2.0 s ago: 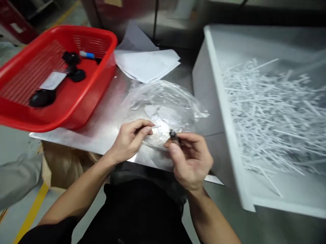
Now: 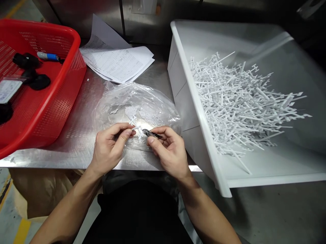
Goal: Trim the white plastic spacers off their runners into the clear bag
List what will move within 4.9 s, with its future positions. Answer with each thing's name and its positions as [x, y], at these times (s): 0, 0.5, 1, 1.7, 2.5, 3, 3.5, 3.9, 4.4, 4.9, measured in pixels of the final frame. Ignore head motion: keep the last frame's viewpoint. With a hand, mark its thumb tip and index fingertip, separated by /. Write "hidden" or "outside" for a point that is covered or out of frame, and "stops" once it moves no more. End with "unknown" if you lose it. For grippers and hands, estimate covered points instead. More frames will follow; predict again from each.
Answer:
metal nail clipper: [152, 136] [152, 134] [151, 135] [159, 129] [154, 138] [153, 145] [152, 153] [149, 148] [145, 146] [157, 149]
white plastic runner: [139, 129] [138, 130] [134, 128] [128, 124] [131, 143] [61, 190] hidden hidden hidden hidden
right hand: [146, 137]/[150, 133] [143, 138]/[150, 133] [144, 136]/[149, 135] [153, 129]/[157, 128] [150, 142]/[153, 135] unknown

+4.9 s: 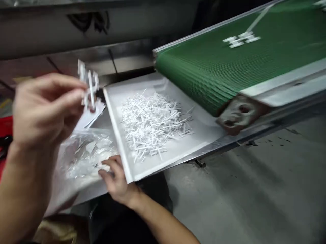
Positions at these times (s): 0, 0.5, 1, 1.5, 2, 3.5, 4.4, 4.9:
metal nail clipper: [106, 169] [95, 160] [101, 154] [107, 156] [107, 162] stops
white plastic runner: [137, 117] [84, 166] [91, 166] [90, 180] [98, 167] [102, 169] stops
right hand: [99, 174]/[101, 166] [89, 164]/[98, 158] [98, 158]/[101, 156] [106, 158]/[103, 154] [106, 165]/[104, 158] [104, 168]/[104, 166] [105, 162]/[106, 164] [105, 166]/[106, 163]

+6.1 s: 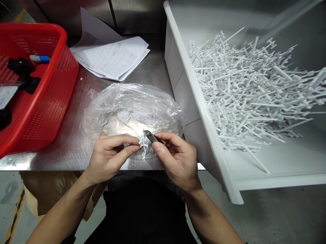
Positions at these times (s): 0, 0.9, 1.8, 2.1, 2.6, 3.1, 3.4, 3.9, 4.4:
metal nail clipper: [152, 138] [150, 138] [150, 142] [149, 143] [148, 142] [148, 139] [150, 138] [146, 144] [147, 140]
white plastic runner: [144, 145] [142, 146] [134, 137] [133, 136] [133, 135] [134, 134] [135, 133] [136, 134] [138, 135]
left hand: [139, 145]/[141, 145] [138, 146]/[140, 146] [132, 137]/[128, 134] [131, 136]/[127, 133] [131, 136]/[127, 132] [132, 135]/[130, 132] [133, 132]/[130, 129] [134, 134]/[134, 131] [133, 132]/[135, 130]
right hand: [151, 142]/[151, 138] [151, 140]/[148, 135] [150, 144]/[149, 141] [148, 145]/[147, 143] [148, 145]/[146, 140] [149, 142]/[147, 137] [149, 141]/[148, 137] [146, 148]/[144, 142] [149, 142]/[147, 141]

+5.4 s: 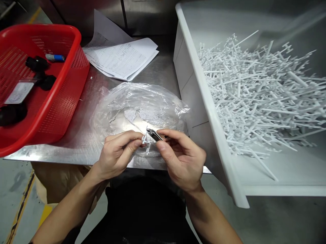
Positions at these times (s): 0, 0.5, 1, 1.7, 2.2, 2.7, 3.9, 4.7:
right hand: [154, 141]/[155, 133] [157, 139]/[156, 132] [157, 137]/[156, 132] [155, 136]/[153, 134] [152, 138]/[152, 136] [153, 133]/[153, 139] [151, 137]/[151, 138] [151, 137]/[151, 138]

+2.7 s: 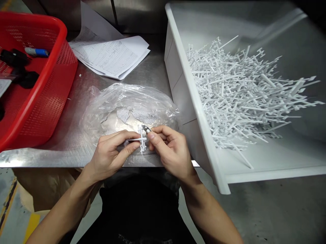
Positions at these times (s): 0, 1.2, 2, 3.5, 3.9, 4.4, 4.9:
metal nail clipper: [149, 131] [146, 133] [147, 133] [144, 142] [149, 135] [148, 138] [145, 137]
white plastic runner: [142, 139] [142, 138] [143, 140] [137, 134] stops
left hand: [137, 141]/[140, 139] [139, 139]/[141, 139] [139, 139]/[145, 140] [134, 132]/[136, 130] stops
right hand: [147, 132]/[147, 137] [145, 135]/[144, 136] [145, 135]/[144, 136] [142, 144]/[142, 145] [149, 136]/[149, 139] [144, 141]/[146, 141] [145, 138]/[145, 141]

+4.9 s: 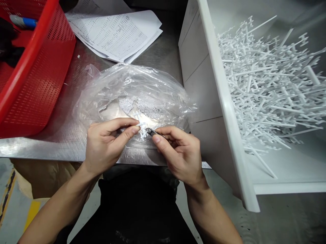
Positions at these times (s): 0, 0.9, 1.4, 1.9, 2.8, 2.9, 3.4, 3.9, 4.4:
metal nail clipper: [152, 134] [154, 133] [156, 139] [158, 148] [158, 132] [156, 131] [154, 133] [156, 136] [163, 132]
white plastic runner: [143, 128] [100, 130] outside [34, 120] hidden hidden hidden hidden hidden
left hand: [139, 126]/[140, 123] [95, 133]/[103, 135] outside [31, 124]/[58, 123] unknown

